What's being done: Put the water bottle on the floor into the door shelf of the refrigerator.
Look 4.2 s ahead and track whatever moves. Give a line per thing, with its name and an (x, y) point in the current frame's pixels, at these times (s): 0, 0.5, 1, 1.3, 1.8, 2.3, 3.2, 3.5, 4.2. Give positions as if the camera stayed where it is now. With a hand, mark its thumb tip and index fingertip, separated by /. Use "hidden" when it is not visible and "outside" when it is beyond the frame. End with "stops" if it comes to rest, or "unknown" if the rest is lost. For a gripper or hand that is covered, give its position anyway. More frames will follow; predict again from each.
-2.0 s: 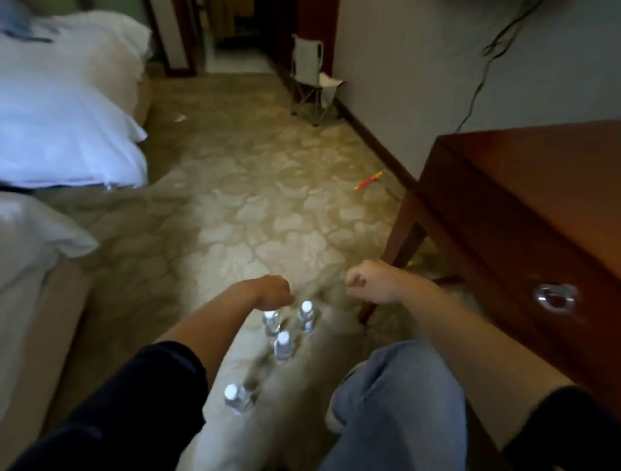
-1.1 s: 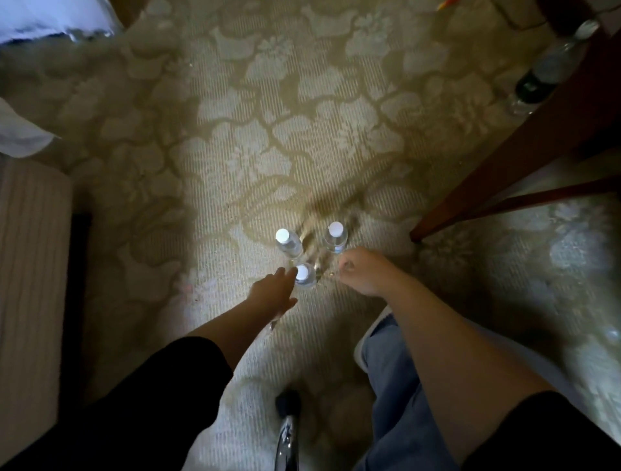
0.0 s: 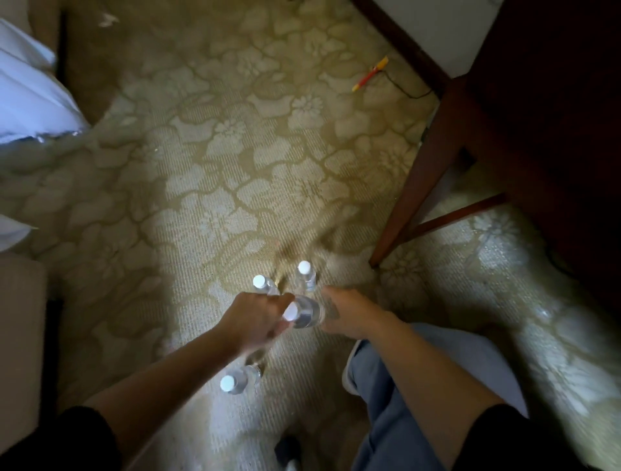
clear water bottle with white cap: (304, 312) (381, 306) hidden hidden hidden hidden hidden hidden hidden
left hand: (289, 329)/(287, 309) (413, 343)/(395, 260) unknown
right hand: (319, 325)/(317, 300) (360, 344)/(371, 258) unknown

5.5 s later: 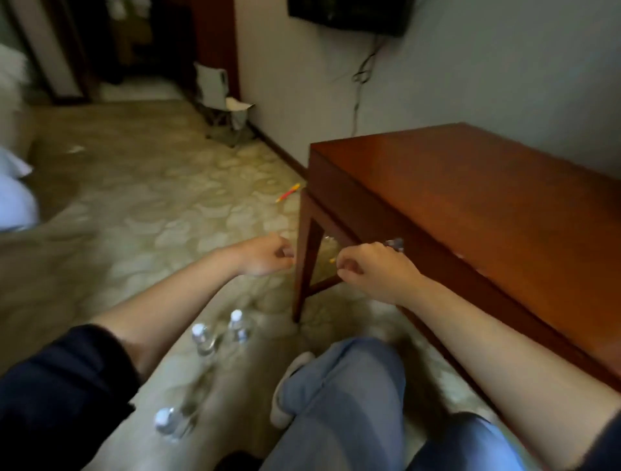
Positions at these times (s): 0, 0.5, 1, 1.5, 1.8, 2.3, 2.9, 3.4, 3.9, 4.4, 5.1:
clear water bottle with white cap: (172, 422) (172, 422) (172, 422) (177, 413) (188, 388) (228, 310) (293, 245) (545, 129) hidden hidden hidden
left hand: (291, 261)/(289, 265) (184, 365)/(180, 369) (164, 412)/(152, 409) (170, 411)/(160, 407) (183, 383)/(177, 380) (220, 298)/(223, 291) (309, 210)/(311, 196) (511, 193)/(544, 92) unknown
right hand: (337, 269)/(336, 272) (222, 340)/(225, 342) (210, 349)/(213, 356) (210, 343)/(213, 349) (218, 344)/(220, 348) (219, 326)/(226, 297) (278, 254)/(289, 227) (513, 131)/(530, 120) unknown

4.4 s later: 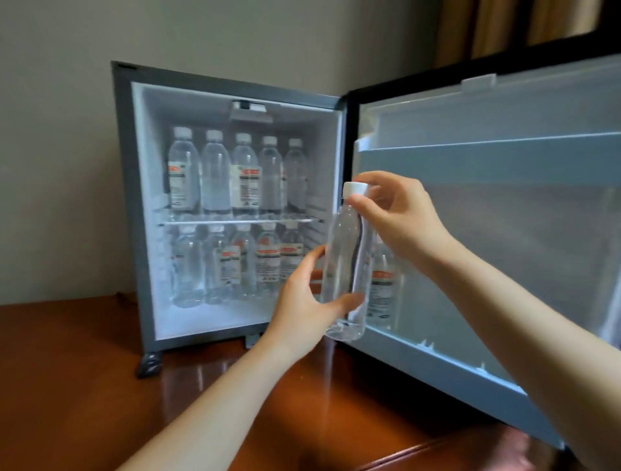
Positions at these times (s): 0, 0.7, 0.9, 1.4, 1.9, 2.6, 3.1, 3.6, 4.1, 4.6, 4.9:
clear water bottle with white cap: (347, 264) (414, 285) (416, 294) (416, 280) stops
left hand: (366, 293)/(340, 244) (421, 305)/(391, 256) (417, 319)/(392, 268) (349, 319)/(347, 290) outside/(19, 443) unknown
right hand: (346, 196)/(345, 186) (412, 231)/(414, 216) (413, 242)/(417, 225) (347, 258)/(347, 253) (40, 382)/(47, 372) unknown

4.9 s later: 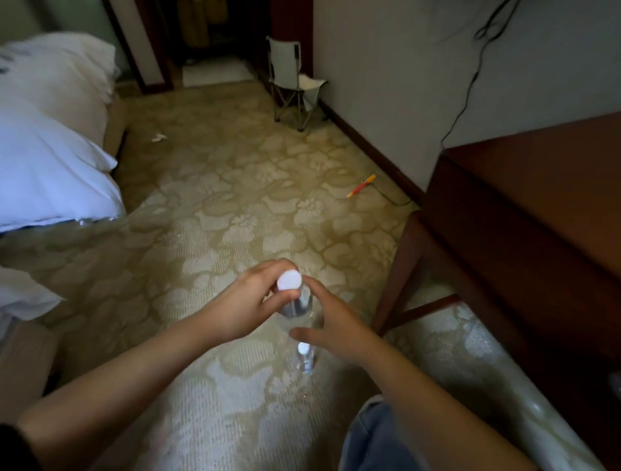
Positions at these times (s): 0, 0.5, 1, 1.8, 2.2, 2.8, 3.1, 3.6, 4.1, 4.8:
clear water bottle with white cap: (294, 301) (527, 393) hidden hidden hidden hidden hidden hidden hidden hidden
left hand: (300, 289)/(300, 282) outside unknown
right hand: (284, 328)/(291, 276) (509, 401)/(510, 292) unknown

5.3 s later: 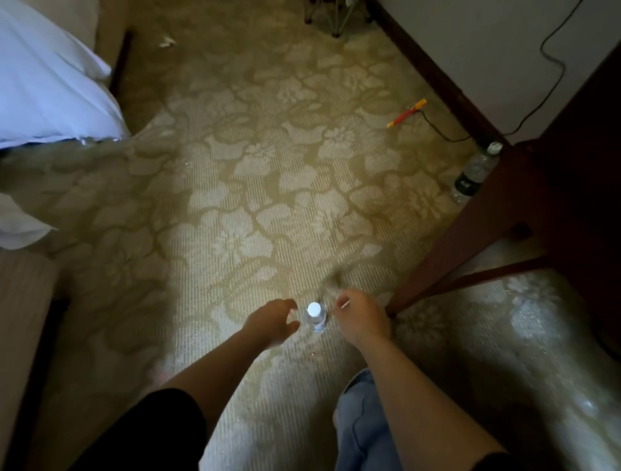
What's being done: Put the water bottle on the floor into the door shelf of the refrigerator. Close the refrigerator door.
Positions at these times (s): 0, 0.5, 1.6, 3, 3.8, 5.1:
clear water bottle with white cap: (315, 317) (323, 314) (364, 276) hidden hidden hidden
left hand: (300, 319)/(296, 302) (319, 321)/(322, 299) (395, 246)/(360, 218) unknown
right hand: (339, 304)/(334, 307) (355, 308)/(357, 306) (336, 293)/(356, 223) unknown

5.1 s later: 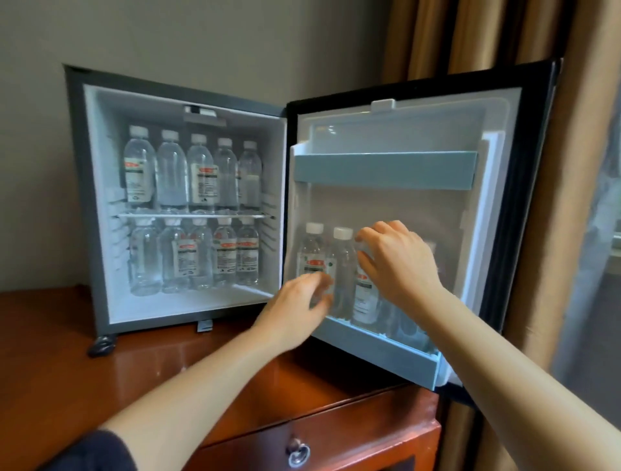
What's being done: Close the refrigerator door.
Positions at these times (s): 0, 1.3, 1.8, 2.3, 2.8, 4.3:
mini refrigerator door: (403, 233) (403, 233) (423, 281) (419, 304) (336, 331) (234, 247)
left hand: (332, 292)/(336, 279) (279, 64)/(278, 72) (345, 90)/(337, 108) (326, 82)/(327, 91) (220, 60)/(237, 82) (104, 67)/(109, 41)
right hand: (364, 249)/(364, 245) (292, 58)/(293, 63) (357, 88)/(365, 110) (346, 92)/(350, 110) (280, 80)/(280, 111) (193, 76)/(219, 70)

